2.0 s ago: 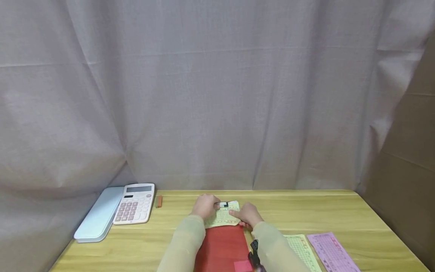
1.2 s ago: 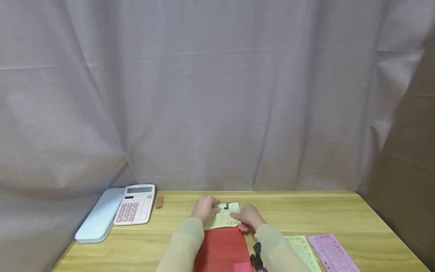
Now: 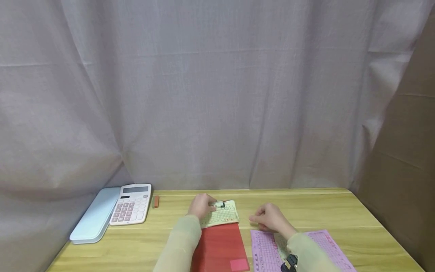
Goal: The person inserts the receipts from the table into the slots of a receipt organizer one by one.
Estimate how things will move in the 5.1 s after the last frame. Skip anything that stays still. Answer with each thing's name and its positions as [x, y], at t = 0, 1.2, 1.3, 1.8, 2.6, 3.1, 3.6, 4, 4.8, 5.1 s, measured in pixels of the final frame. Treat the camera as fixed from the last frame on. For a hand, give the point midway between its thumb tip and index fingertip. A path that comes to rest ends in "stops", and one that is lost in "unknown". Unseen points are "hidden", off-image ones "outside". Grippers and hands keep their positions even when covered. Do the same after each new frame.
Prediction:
pink receipt: [266, 252] [264, 253] [263, 253] [259, 250] [245, 241] [240, 229] [231, 224] [225, 222] [219, 221] [219, 221]
right hand: [259, 219] [267, 236] [267, 236] [268, 231] [269, 224] [264, 219] [256, 218] [250, 218] [241, 217] [240, 217]

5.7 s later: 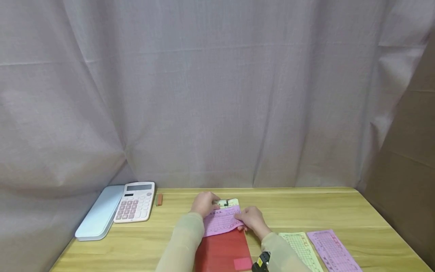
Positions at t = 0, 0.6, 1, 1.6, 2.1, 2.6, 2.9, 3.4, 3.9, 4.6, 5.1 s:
pink receipt: [222, 221] [223, 218] [223, 215] [223, 213] [225, 213] stops
right hand: [243, 217] [244, 215] [243, 213] [242, 214] [242, 213] [241, 214] [242, 214] [251, 215] [263, 216] [293, 235] [295, 238]

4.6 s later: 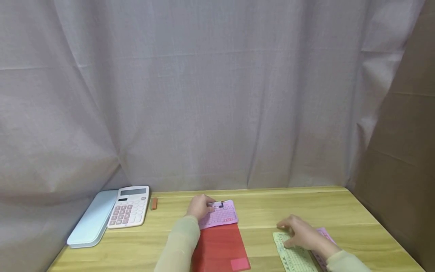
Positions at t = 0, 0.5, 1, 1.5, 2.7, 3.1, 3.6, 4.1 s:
yellow receipt: [293, 253] [294, 252] [294, 252] [285, 249] [243, 230] [233, 226] [223, 223] [218, 221]
right hand: [287, 235] [289, 238] [288, 236] [290, 231] [269, 221] [259, 219] [249, 218] [242, 216]

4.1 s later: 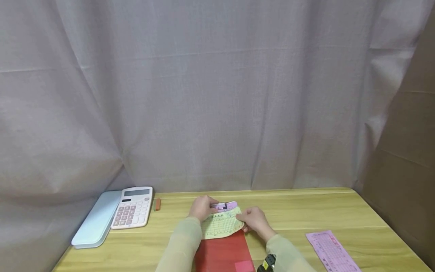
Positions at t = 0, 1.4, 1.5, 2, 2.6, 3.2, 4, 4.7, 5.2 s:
right hand: [245, 218] [242, 217] [242, 217] [241, 215] [241, 215] [241, 216] [251, 217] [280, 222] [309, 229]

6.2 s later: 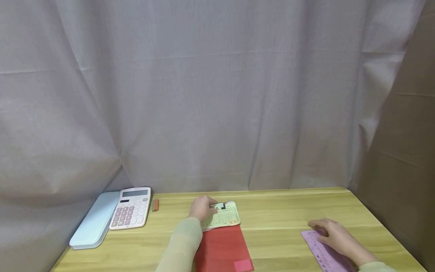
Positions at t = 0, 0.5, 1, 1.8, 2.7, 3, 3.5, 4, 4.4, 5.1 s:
pink receipt: [326, 253] [313, 254] [300, 248] [272, 235] [240, 226] [230, 228] [221, 224] [219, 222] [220, 223] [220, 217]
right hand: [318, 230] [321, 235] [318, 231] [294, 222] [264, 216] [254, 218] [243, 215] [242, 215] stops

